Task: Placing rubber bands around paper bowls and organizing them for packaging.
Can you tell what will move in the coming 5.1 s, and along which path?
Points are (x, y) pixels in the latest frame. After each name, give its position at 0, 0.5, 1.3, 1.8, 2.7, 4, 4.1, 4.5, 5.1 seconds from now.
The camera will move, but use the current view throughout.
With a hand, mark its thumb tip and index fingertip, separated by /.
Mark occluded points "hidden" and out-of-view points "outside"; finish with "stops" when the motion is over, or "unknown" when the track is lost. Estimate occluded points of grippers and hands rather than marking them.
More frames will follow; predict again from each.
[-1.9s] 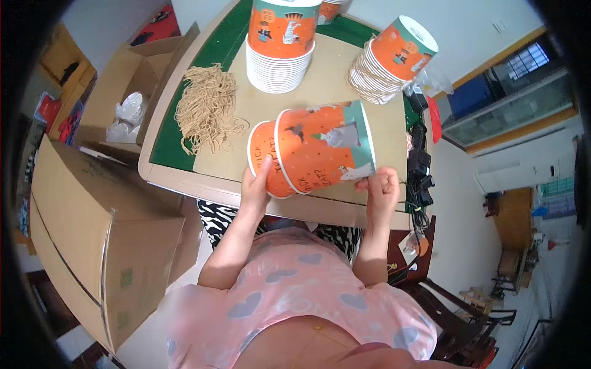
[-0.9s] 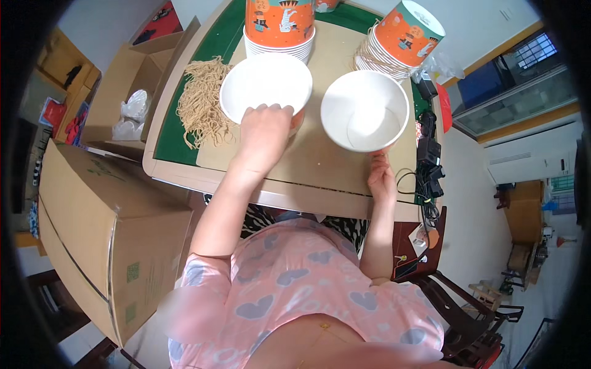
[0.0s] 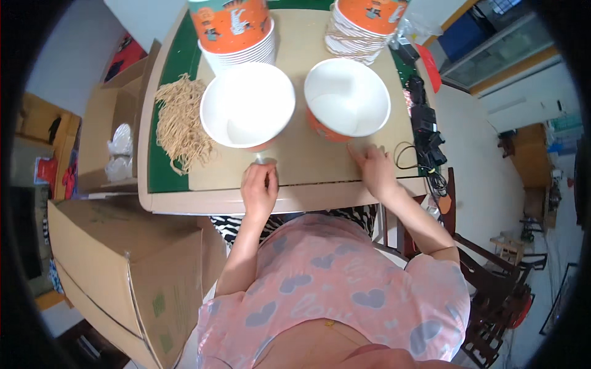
orange paper bucket: (345, 101) (345, 101) (355, 88) stops
piece of tan string: hidden hidden hidden hidden (244, 175) (322, 163) (324, 162) (318, 164) (316, 181)
left hand: (271, 171)/(272, 168) (271, 172)/(272, 169) (229, 150)/(223, 132) (190, 104)/(190, 106) (279, 187)/(276, 184) (248, 183)/(248, 179) (242, 182)/(242, 178) (268, 178)/(269, 170) (309, 188)/(308, 178)
right hand: (363, 163)/(354, 147) (415, 98)/(415, 96) (359, 132)/(361, 109) (347, 156)/(345, 139) (285, 195)/(277, 182) (418, 139)/(415, 140) (431, 141)/(425, 143) (366, 160)/(367, 160) (327, 174)/(323, 172)

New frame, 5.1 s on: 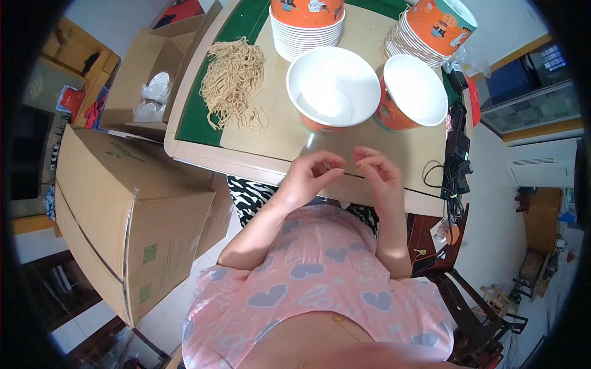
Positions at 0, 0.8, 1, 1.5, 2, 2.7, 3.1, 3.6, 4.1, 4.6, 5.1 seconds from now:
piece of tan string: (351, 171) (343, 167) (338, 174) (340, 174) (337, 175) (333, 187) (333, 185) (331, 183) (340, 180) (338, 190) (334, 187)
left hand: (341, 175)/(344, 165) (328, 169)/(328, 172) (333, 171)/(332, 174) (329, 172)/(328, 175) (329, 170)/(338, 189) (327, 180)/(330, 189) (329, 193)/(334, 200) (328, 192)/(325, 190) (334, 183)/(333, 184) (336, 188)/(337, 194) (330, 193)/(331, 200)
right hand: (363, 166)/(360, 163) (356, 169)/(355, 159) (341, 174)/(337, 161) (349, 170)/(351, 169) (342, 178)/(345, 175) (342, 191)/(343, 186) (341, 192)/(341, 187) (336, 191)/(338, 186) (346, 187)/(347, 181) (348, 194)/(347, 190) (341, 196)/(340, 191)

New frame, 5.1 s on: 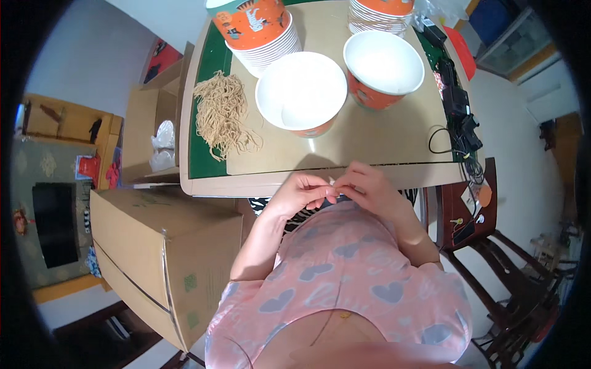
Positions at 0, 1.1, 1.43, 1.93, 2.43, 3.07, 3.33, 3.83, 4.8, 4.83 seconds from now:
orange paper bucket: (301, 95) (300, 97) (300, 105) (295, 111) (289, 118) (284, 116) (285, 117) (297, 117) (303, 121) (301, 122)
piece of tan string: (332, 184) (337, 169) (334, 157) (332, 155) (329, 150) (323, 128) (324, 129) (332, 155) (341, 155) (344, 150)
left hand: (331, 190)/(334, 196) (283, 137)/(290, 127) (307, 147)/(319, 129) (313, 141)/(317, 123) (316, 137)/(318, 130) (316, 135)/(314, 132) (317, 130)/(313, 104) (322, 121)/(329, 122) (343, 138)/(342, 139) (344, 138)/(342, 138)
right hand: (341, 190)/(338, 186) (335, 159)/(339, 156) (329, 142)/(332, 139) (328, 141)/(331, 138) (328, 138)/(330, 135) (327, 135)/(324, 107) (330, 130)/(324, 106) (340, 127)/(338, 119) (353, 140)/(353, 135) (354, 138)/(354, 134)

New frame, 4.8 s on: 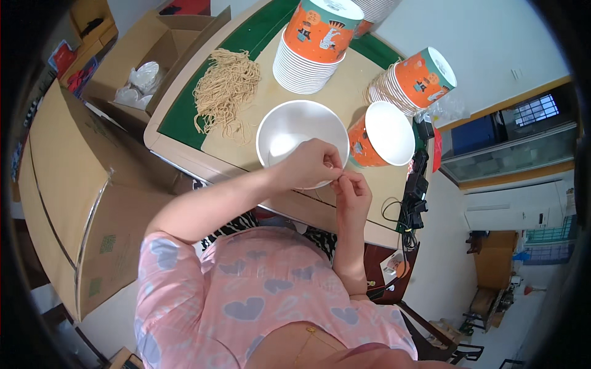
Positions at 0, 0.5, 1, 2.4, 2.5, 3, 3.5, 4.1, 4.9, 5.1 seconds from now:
orange paper bucket: (302, 142) (309, 142) (319, 143) (318, 142) (318, 142) (320, 142) (317, 138) (317, 138) (312, 141) (314, 142)
piece of tan string: (329, 184) (350, 179) (347, 183) (341, 179) (338, 178) (342, 177) (338, 174) (331, 169) stops
left hand: (337, 175)/(334, 174) (338, 185)/(337, 183) (337, 190)/(337, 187) (336, 180)/(333, 177) (336, 181)/(333, 179) (336, 180)/(333, 177) (335, 173)/(331, 169) (333, 172)/(336, 162) (322, 168)/(321, 164) (321, 169)/(320, 168)

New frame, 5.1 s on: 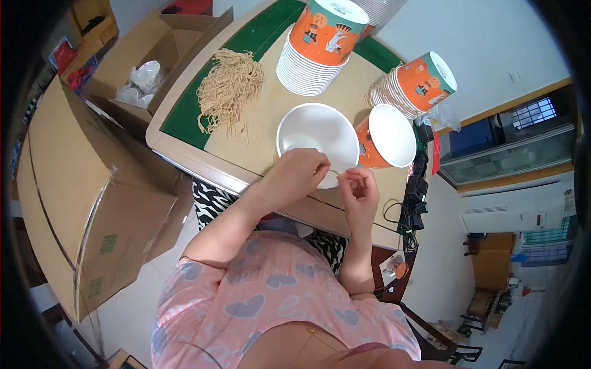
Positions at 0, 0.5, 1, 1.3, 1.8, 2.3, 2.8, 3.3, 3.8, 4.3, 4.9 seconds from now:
orange paper bucket: (318, 144) (317, 145) (318, 146) (318, 146) (317, 145) (318, 145) (319, 132) (319, 121) (321, 120) (319, 112) (319, 113)
piece of tan string: (334, 173) (336, 173) (334, 174) (336, 174) (342, 175) (329, 171) (327, 146) (321, 120) (319, 155) (327, 134) (323, 143)
left hand: (325, 170)/(324, 169) (330, 176)/(325, 175) (332, 165)/(327, 164) (335, 169)/(330, 168) (333, 174)/(329, 171) (309, 157)/(309, 153) (298, 170)/(311, 150) (301, 163)/(317, 148) (298, 146)/(305, 140) (320, 141)/(321, 139) (323, 149)/(322, 145)
right hand: (340, 178)/(347, 172) (340, 176)/(342, 177) (339, 180)/(341, 179) (337, 179)/(338, 179) (345, 180)/(349, 176) (343, 187)/(347, 184) (362, 151)/(364, 145) (325, 180)/(326, 165) (348, 186)/(346, 176) (414, 191)/(421, 181) (340, 168)/(341, 163)

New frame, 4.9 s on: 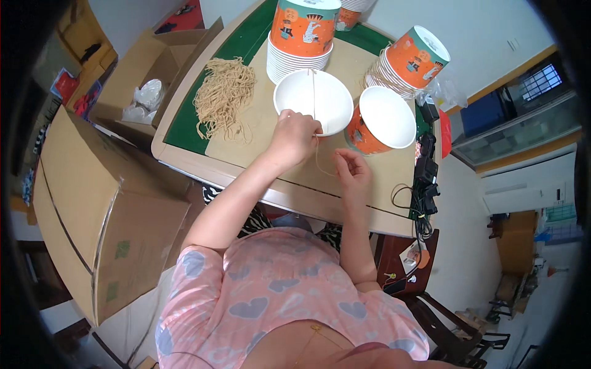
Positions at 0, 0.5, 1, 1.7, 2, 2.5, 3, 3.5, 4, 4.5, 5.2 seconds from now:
orange paper bucket: (312, 105) (312, 105) (312, 107) (307, 107) (304, 108) (304, 108) (302, 107) (294, 104) (293, 104) (297, 104) (294, 124)
piece of tan string: (316, 134) (313, 106) (314, 109) (312, 119) (303, 109) (316, 142) (310, 112) (302, 100) (301, 97) (305, 94) (306, 122)
left hand: (317, 139)/(315, 136) (317, 138)/(317, 135) (314, 138)/(317, 135) (301, 132)/(305, 121) (311, 161)/(320, 154) (312, 168)/(310, 167) (314, 159)/(315, 157) (307, 128)/(315, 128) (310, 128)/(314, 129) (316, 121)/(314, 122) (309, 173)/(325, 141)
right hand: (337, 157)/(338, 151) (333, 157)/(336, 150) (327, 143)/(329, 143) (330, 147)/(331, 147) (328, 161)/(327, 161) (316, 174)/(319, 171) (318, 164)/(321, 164) (317, 142)/(318, 142) (316, 138)/(318, 139) (324, 125)/(327, 121) (326, 144)/(326, 145)

